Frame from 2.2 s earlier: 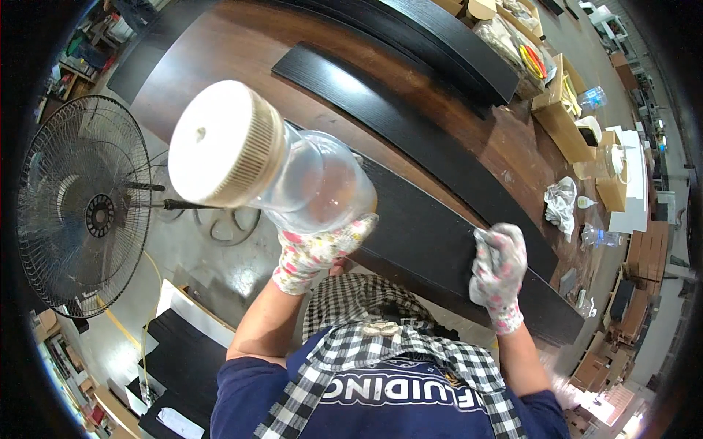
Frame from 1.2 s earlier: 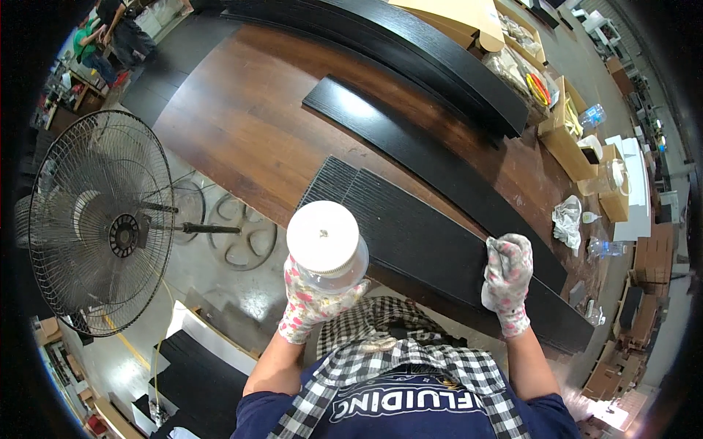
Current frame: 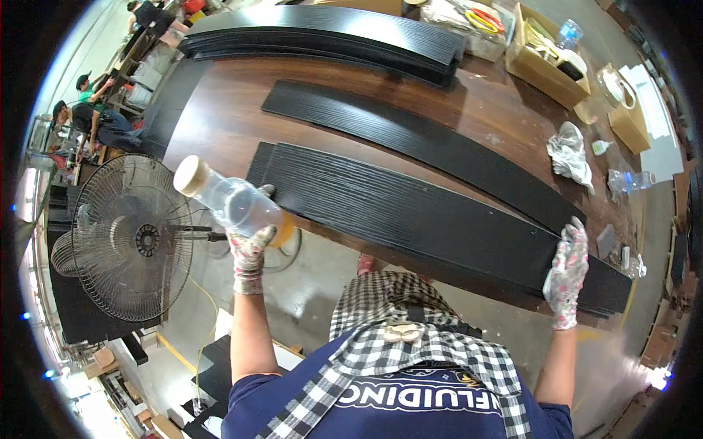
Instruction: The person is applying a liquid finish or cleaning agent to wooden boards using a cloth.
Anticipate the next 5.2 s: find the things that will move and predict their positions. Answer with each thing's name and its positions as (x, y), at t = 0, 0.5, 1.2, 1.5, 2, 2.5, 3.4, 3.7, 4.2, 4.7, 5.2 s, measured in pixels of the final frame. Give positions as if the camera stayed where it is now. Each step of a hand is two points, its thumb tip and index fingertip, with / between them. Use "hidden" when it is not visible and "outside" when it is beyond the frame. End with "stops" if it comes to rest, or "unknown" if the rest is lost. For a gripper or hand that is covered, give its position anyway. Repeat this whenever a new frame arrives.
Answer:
clear plastic bottle with white cap and amber liquid: (234, 204) (243, 215) (304, 190) (354, 207) (385, 207) (274, 213) (321, 230) (326, 228) (322, 230) (334, 238) (331, 236)
white wiping cloth: (552, 274) (335, 176) (438, 195) (422, 224) (450, 214) (321, 184) (331, 173) (324, 173) (303, 160) (318, 159) (323, 158)
left hand: (273, 229)/(245, 186) (265, 248)/(254, 198) (284, 238)/(279, 171) (302, 238)/(323, 178) (355, 246)/(353, 184) (303, 244)/(266, 202) (318, 252)/(293, 206) (314, 249)/(296, 204) (306, 250)/(295, 207) (312, 254)/(305, 214) (311, 252)/(301, 211)
right hand: (566, 242)/(573, 222) (264, 174)/(252, 145) (464, 170)/(467, 137) (450, 191)/(440, 163) (480, 164)/(464, 139) (331, 195)/(316, 176) (343, 184)/(324, 166) (344, 184)/(323, 170) (329, 173)/(307, 161) (339, 172)/(327, 159) (341, 165)/(333, 152)

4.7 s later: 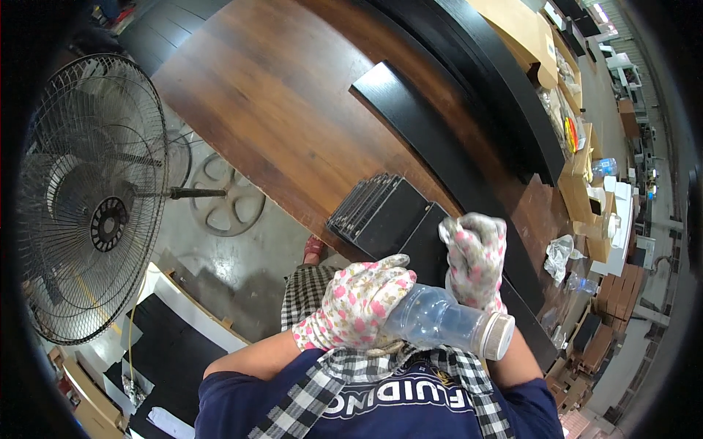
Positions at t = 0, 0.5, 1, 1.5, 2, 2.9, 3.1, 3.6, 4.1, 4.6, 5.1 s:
clear plastic bottle with white cap and amber liquid: (443, 320) (440, 319) (444, 313) (441, 301) (417, 274) (392, 283) (456, 283) (527, 294) (540, 265) stops
white wiping cloth: (450, 233) (456, 234) (446, 215) (455, 231) (448, 225) (477, 287) (498, 294) (498, 304) (486, 319) (472, 282) (423, 242)
left hand: (395, 317)/(408, 281) (393, 314)/(407, 278) (397, 311)/(411, 271) (401, 307)/(406, 266) (407, 308)/(398, 252) (417, 343)/(403, 255) (452, 343)/(458, 267) (481, 324)/(496, 274) (470, 295)/(480, 271) (443, 251)/(456, 225) (409, 250)/(440, 217)
right hand: (450, 244)/(449, 229) (453, 237)/(459, 225) (443, 218)/(447, 204) (451, 235)/(459, 229) (440, 241)/(445, 224) (473, 281)/(478, 272) (501, 273)/(508, 265) (510, 351)/(541, 271) (527, 265)/(553, 260) (520, 271)/(553, 263) (519, 272)/(552, 264)

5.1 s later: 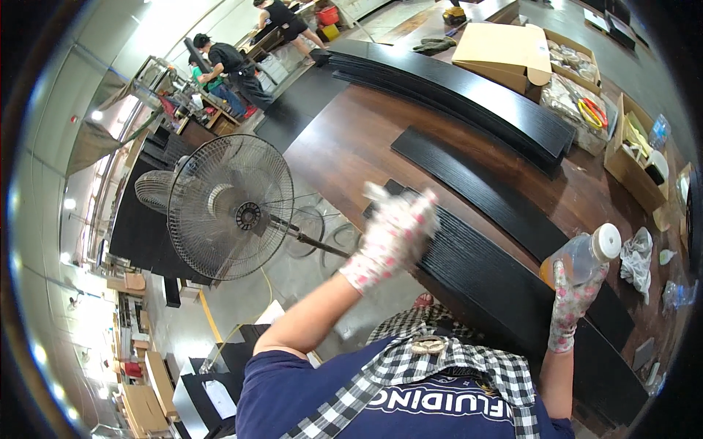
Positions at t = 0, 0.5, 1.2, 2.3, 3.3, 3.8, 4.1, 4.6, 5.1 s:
clear plastic bottle with white cap and amber liquid: (580, 257) (581, 254) (496, 190) (548, 239) (543, 239) (542, 236) (539, 234) (544, 233) (555, 234)
white wiping cloth: (401, 209) (440, 243) (419, 226) (427, 233) (421, 199) (443, 218) (437, 214) (497, 261) (489, 240)
left hand: (416, 232)/(425, 199) (441, 259)/(447, 226) (417, 221)/(418, 199) (426, 257)/(427, 224) (413, 219)/(423, 197) (430, 238)/(449, 216) (424, 233)/(444, 214) (485, 281)/(504, 260) (489, 261)/(496, 233)
right hand: (558, 265)/(597, 246) (566, 261)/(602, 239) (482, 205)/(463, 185) (527, 249)/(559, 222) (518, 256)/(552, 225) (515, 253)/(551, 220) (514, 252)/(548, 219) (519, 249)/(552, 217) (532, 246)/(562, 217)

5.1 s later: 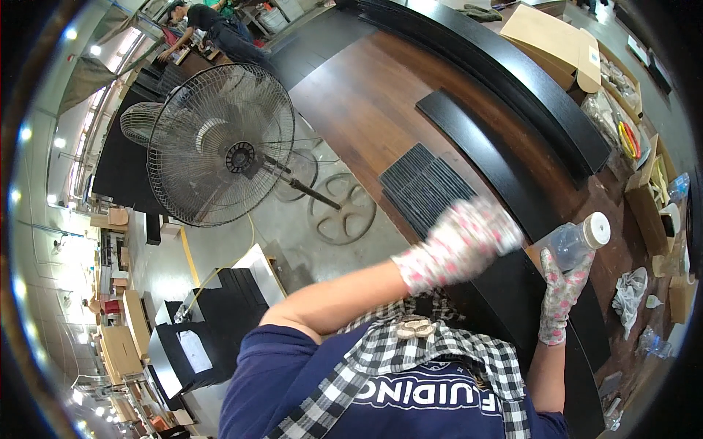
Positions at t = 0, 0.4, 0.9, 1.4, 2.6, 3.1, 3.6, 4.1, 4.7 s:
clear plastic bottle with white cap and amber liquid: (569, 245) (569, 246) (563, 244) (577, 246) (618, 333) (623, 340) (621, 341) (618, 339) (619, 335)
white wiping cloth: (503, 234) (484, 225) (452, 217) (530, 276) (489, 237) (532, 298) (524, 249) (424, 148) (501, 237)
left hand: (495, 253)/(509, 224) (475, 242)/(491, 225) (439, 230)/(449, 208) (512, 273)/(511, 268) (470, 254)/(496, 233) (514, 305)/(538, 291) (513, 264)/(524, 239) (431, 157)/(436, 153) (486, 251)/(510, 237)
right hand: (545, 251)/(579, 229) (547, 251)/(579, 229) (545, 247)/(578, 225) (566, 235)/(598, 224) (592, 323)/(623, 322) (588, 324)/(616, 321) (589, 326)/(614, 324) (592, 331)/(615, 333) (598, 326)/(623, 332)

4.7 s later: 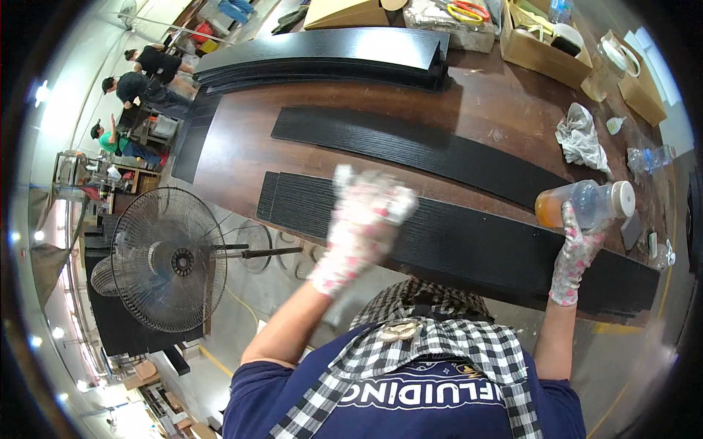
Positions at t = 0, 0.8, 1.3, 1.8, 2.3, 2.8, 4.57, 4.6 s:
clear plastic bottle with white cap and amber liquid: (583, 205) (639, 224) (615, 195) (614, 178) stops
white wiping cloth: (393, 198) (521, 230) (453, 197) (497, 198) (524, 194) (546, 191) (567, 246) (567, 246)
small black touch-up stick: hidden hidden hidden hidden hidden (571, 327) (625, 283) (624, 283)
left hand: (388, 218)/(401, 191) (511, 250)/(527, 228) (445, 214)/(456, 185) (495, 211)/(500, 189) (522, 228)/(521, 226) (538, 196)/(550, 187) (555, 253)/(575, 239) (554, 254)/(575, 239)
right hand: (565, 206)/(600, 192) (613, 225)/(641, 211) (601, 206)/(614, 174) (667, 259)/(674, 250) (590, 341)/(595, 336) (569, 317)/(572, 321) (623, 290)/(626, 288) (622, 290)/(625, 288)

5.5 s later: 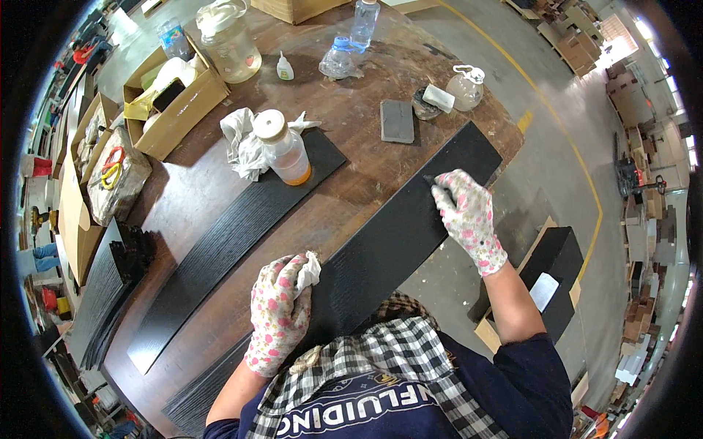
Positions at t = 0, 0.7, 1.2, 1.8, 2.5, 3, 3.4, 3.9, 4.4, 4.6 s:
white wiping cloth: (308, 271) (309, 274) (309, 276) (309, 278) (308, 277) (307, 274) (278, 270) (221, 353) (226, 370) (227, 375)
small black touch-up stick: (432, 181) (414, 200) (443, 169) (458, 157) (451, 163) (393, 218) (368, 238) (377, 227) (263, 325) (298, 297)
left hand: (304, 287)/(303, 260) (305, 289)/(305, 262) (305, 292)/(304, 263) (304, 293)/(303, 266) (304, 293)/(304, 265) (304, 290)/(302, 263) (284, 283)/(271, 261) (229, 367)/(208, 350) (234, 378)/(216, 366) (235, 382)/(218, 370)
right hand: (437, 190)/(438, 185) (423, 207)/(423, 201) (448, 177)/(451, 170) (464, 164)/(467, 160) (454, 175)/(456, 166) (408, 228)/(407, 226) (380, 243)/(383, 247) (384, 233)/(386, 241) (282, 324)/(291, 329) (303, 303)/(304, 302)

